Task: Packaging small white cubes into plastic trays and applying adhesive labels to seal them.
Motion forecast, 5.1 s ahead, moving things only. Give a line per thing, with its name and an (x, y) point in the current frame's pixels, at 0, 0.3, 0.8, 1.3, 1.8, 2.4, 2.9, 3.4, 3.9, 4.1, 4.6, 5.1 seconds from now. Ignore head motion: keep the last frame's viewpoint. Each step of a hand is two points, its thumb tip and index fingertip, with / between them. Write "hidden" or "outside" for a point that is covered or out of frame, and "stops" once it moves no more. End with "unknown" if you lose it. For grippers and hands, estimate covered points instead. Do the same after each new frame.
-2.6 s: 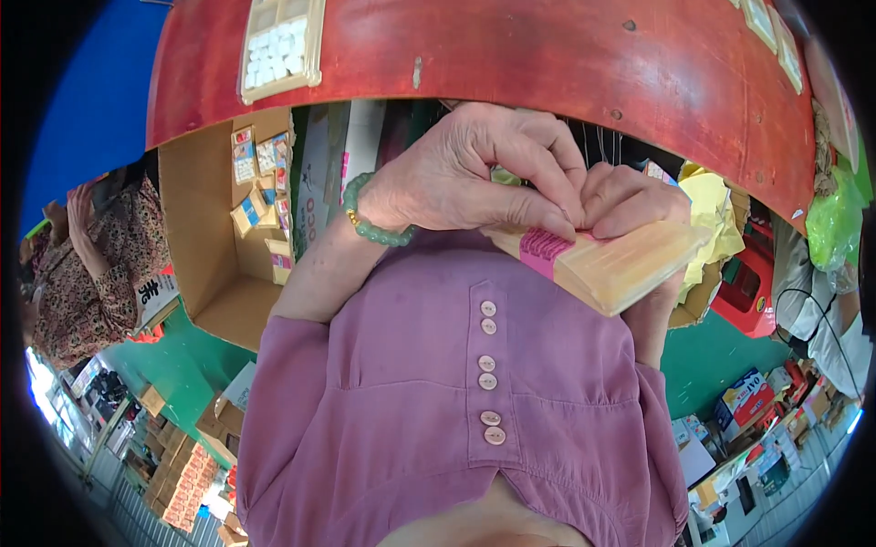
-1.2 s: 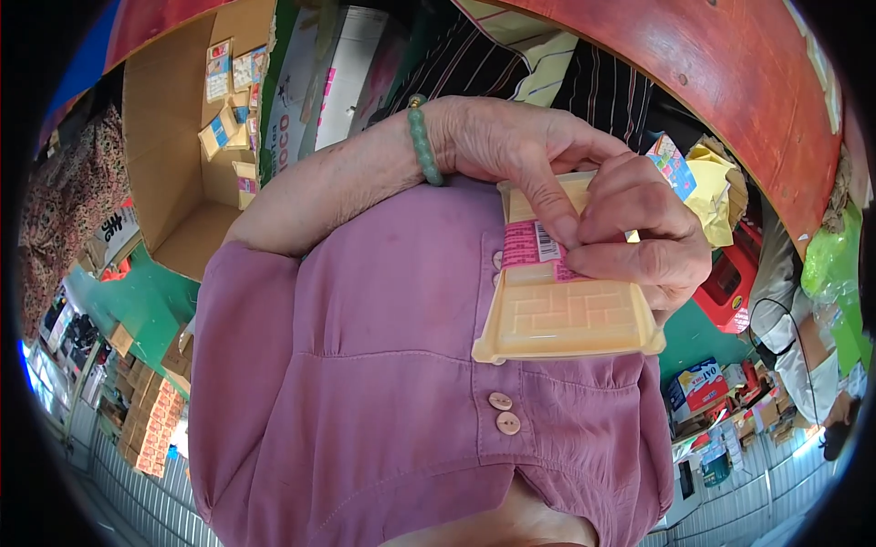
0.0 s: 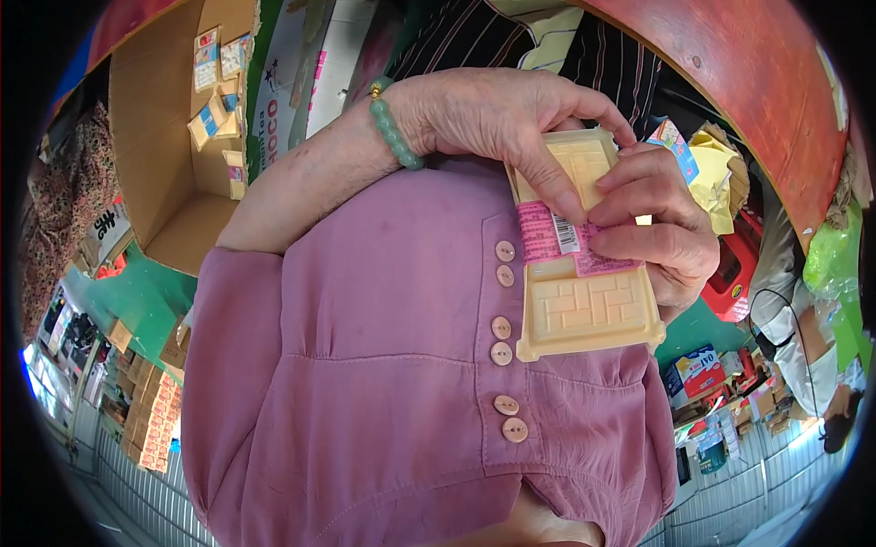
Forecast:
beige plastic tray with pink label: (580, 243) (580, 236) (583, 223) (165, 152) (169, 154) (232, 81) stops
pale yellow label backing sheet: (541, 25) (541, 25) (541, 25) (541, 25) (541, 25) (527, 23) (503, 39) (486, 40) (487, 23) (483, 27) (489, 27) (499, 28)
yellow adhesive label strip: hidden hidden hidden hidden hidden hidden (474, 27) (468, 25) (481, 10) (474, 16) stops
left hand: (575, 226)/(624, 157) (576, 216)/(621, 153) (569, 202)/(618, 145) (173, 171)/(184, 136) (158, 171)/(141, 186) (313, 47)/(320, 32) (432, 20)/(429, 13) (424, 58)/(437, 49) (437, 69)/(448, 64) (433, 74)/(445, 68) (435, 85)/(442, 74) (442, 83)/(450, 79)
right hand: (594, 279)/(590, 243) (577, 277)/(577, 234) (582, 285)/(573, 227) (516, 196)/(509, 123) (590, 119)/(593, 91) (517, 51)/(553, 22) (536, 108)/(530, 94) (520, 106)/(530, 95) (475, 63)/(466, 45) (471, 66)/(458, 52) (467, 78)/(457, 65) (469, 83)/(461, 69)

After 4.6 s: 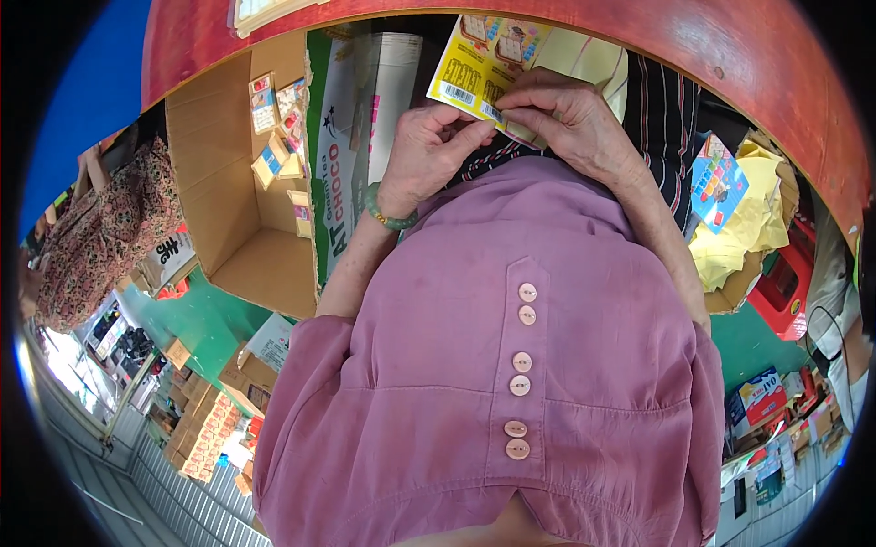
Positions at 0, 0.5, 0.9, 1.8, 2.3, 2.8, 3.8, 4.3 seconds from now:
pale yellow label backing sheet: (527, 66) (537, 66) (544, 66) (539, 65) (541, 66) (537, 67) (526, 84) (525, 50)
yellow adhesive label strip: (511, 57) (513, 58) (514, 59) (511, 57) (516, 58) (515, 58) (718, 144) (643, 169)
left hand: (485, 126)/(491, 115) (492, 124)/(499, 120) (490, 125)/(494, 124) (489, 121)/(497, 122) (499, 124)/(505, 123) (491, 124)/(497, 125) (471, 101)/(476, 109) (486, 151)/(487, 138)
right hand: (514, 118)/(503, 106) (516, 123)/(507, 109) (519, 124)/(514, 112) (515, 118)/(508, 107) (512, 115)/(509, 111) (509, 108)/(511, 105) (771, 212)/(767, 199) (687, 197)/(689, 198)

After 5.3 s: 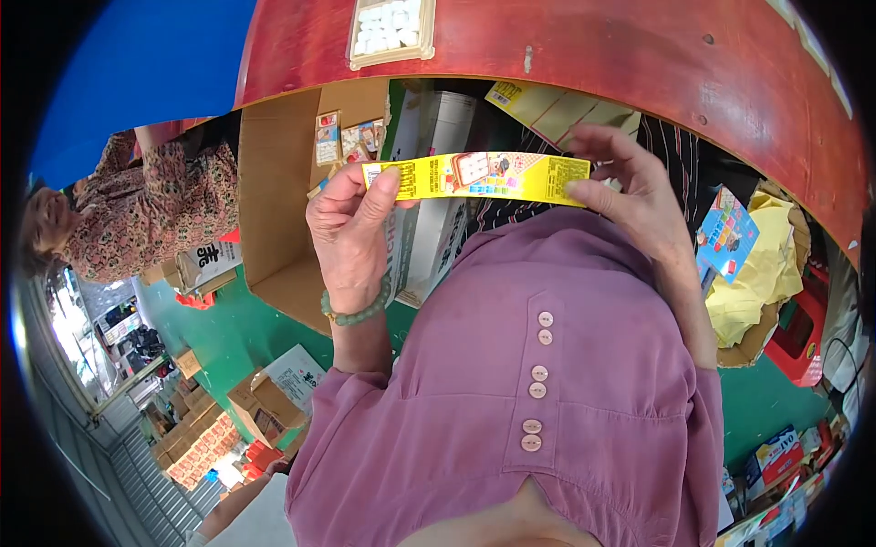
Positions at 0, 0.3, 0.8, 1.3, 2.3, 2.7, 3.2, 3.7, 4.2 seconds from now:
beige plastic tray of white cubes: (393, 19) (393, 19) (393, 19) (393, 19) (393, 19) (393, 19) (393, 19) (393, 19) (415, 2)
yellow adhesive label strip: (479, 175) (469, 155) outside outside outside outside outside outside outside
left hand: (387, 175)/(394, 167) (378, 159)/(379, 144) (338, 1)/(328, 2) outside outside unknown
right hand: (572, 180)/(574, 154) (568, 165)/(568, 165) outside/(500, 6) outside outside outside outside outside outside

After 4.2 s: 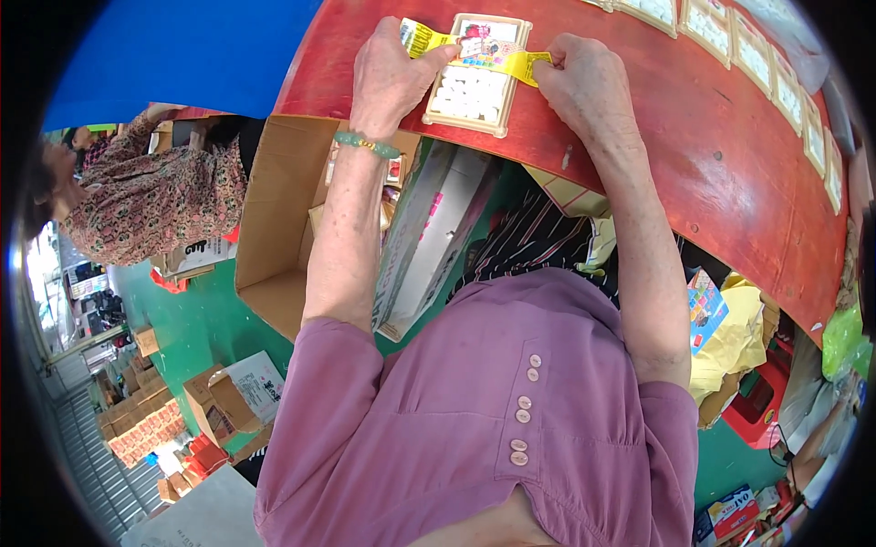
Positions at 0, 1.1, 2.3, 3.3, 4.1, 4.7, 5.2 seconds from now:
beige plastic tray of white cubes: (478, 74) (547, 182) (645, 191) (619, 209) (617, 199) (593, 218) (614, 308)
yellow adhesive label strip: (482, 53) (532, 157) (628, 182) (614, 206) (626, 195) (597, 236) (590, 263)
left hand: (455, 51)/(410, 43) (494, 146)/(471, 136) (589, 192)/(547, 146) (578, 223)/(544, 140) (578, 205)/(576, 163) (575, 240)/(579, 195) (592, 303)/(607, 265)
right hand: (543, 63)/(557, 63) (603, 161)/(614, 165) (651, 194)/(650, 163) (628, 218)/(636, 186) (660, 217)/(739, 217) (618, 242)/(626, 204) (614, 311)/(616, 290)

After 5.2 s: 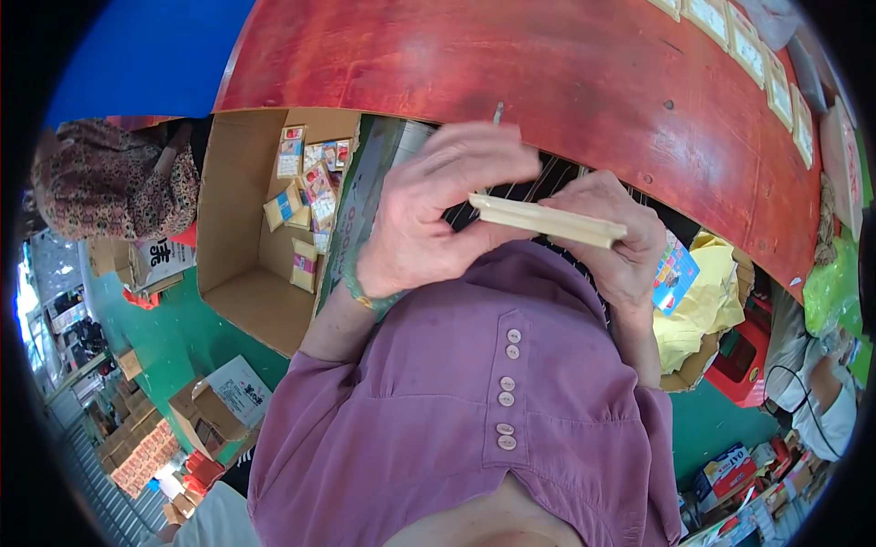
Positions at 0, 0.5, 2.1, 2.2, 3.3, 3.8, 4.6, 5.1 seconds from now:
beige plastic tray of white cubes: (547, 223) (509, 234) (524, 238) (516, 235) (287, 237) stops
pale yellow label backing sheet: hidden hidden hidden hidden (503, 187) (510, 181) (529, 185) (544, 179)
yellow adhesive label strip: (520, 195) (527, 217) hidden hidden (289, 237) stops
left hand: (527, 230)/(535, 179) (458, 209)/(409, 157) (463, 253)/(466, 226) (457, 254)/(458, 228) (409, 189)/(403, 174) (439, 201)/(445, 201) (497, 182)/(499, 173) (506, 169)/(511, 156)
right hand: (557, 242)/(553, 214) (511, 245)/(512, 213) (483, 246)/(495, 207) (473, 253)/(481, 211) (529, 237)/(532, 233) (538, 239)/(546, 238) (542, 218)/(539, 208) (600, 236)/(598, 230)

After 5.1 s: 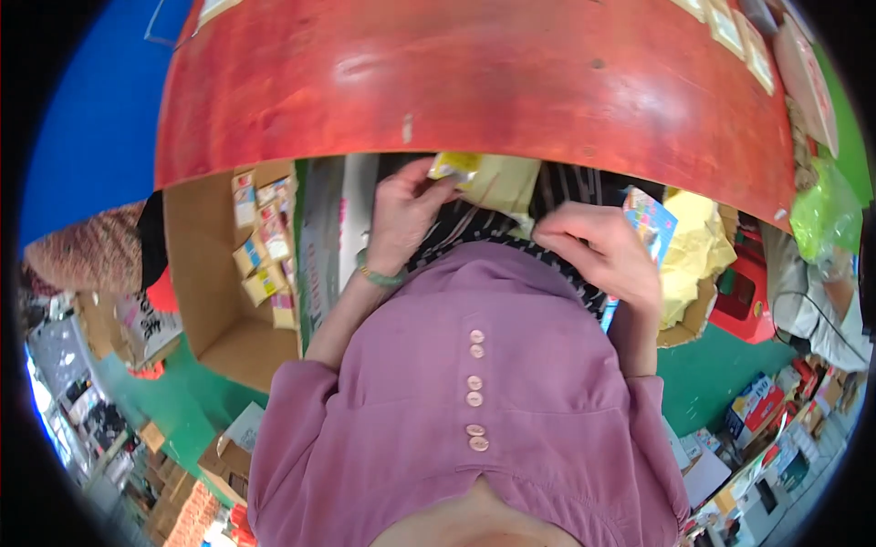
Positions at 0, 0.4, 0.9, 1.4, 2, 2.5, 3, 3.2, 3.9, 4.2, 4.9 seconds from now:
pale yellow label backing sheet: (490, 181) (476, 205) (497, 189) (500, 189) (501, 191) (496, 174) (499, 173) (499, 172) (496, 176) stops
beige plastic tray of white cubes: (756, 52) (756, 52) (755, 69) (681, 119) (593, 113) stops
left hand: (448, 181)/(450, 165) (423, 198)/(423, 175) (447, 186)/(445, 164) (452, 194)/(456, 176) (461, 209)/(468, 202) (465, 227)/(467, 222) (466, 229)/(463, 226) (469, 229)/(468, 226) (454, 231)/(470, 236) (458, 239)/(464, 242) (459, 241)/(454, 245)
right hand: (558, 233)/(554, 226) (747, 59)/(765, 60) (746, 82)/(758, 87) (664, 152)/(696, 144) (533, 189)/(549, 159) (481, 221)/(475, 206) (481, 218)/(477, 207) (483, 216)/(481, 204) (480, 232)/(473, 217) (483, 238)/(474, 227) (487, 233)/(478, 222)

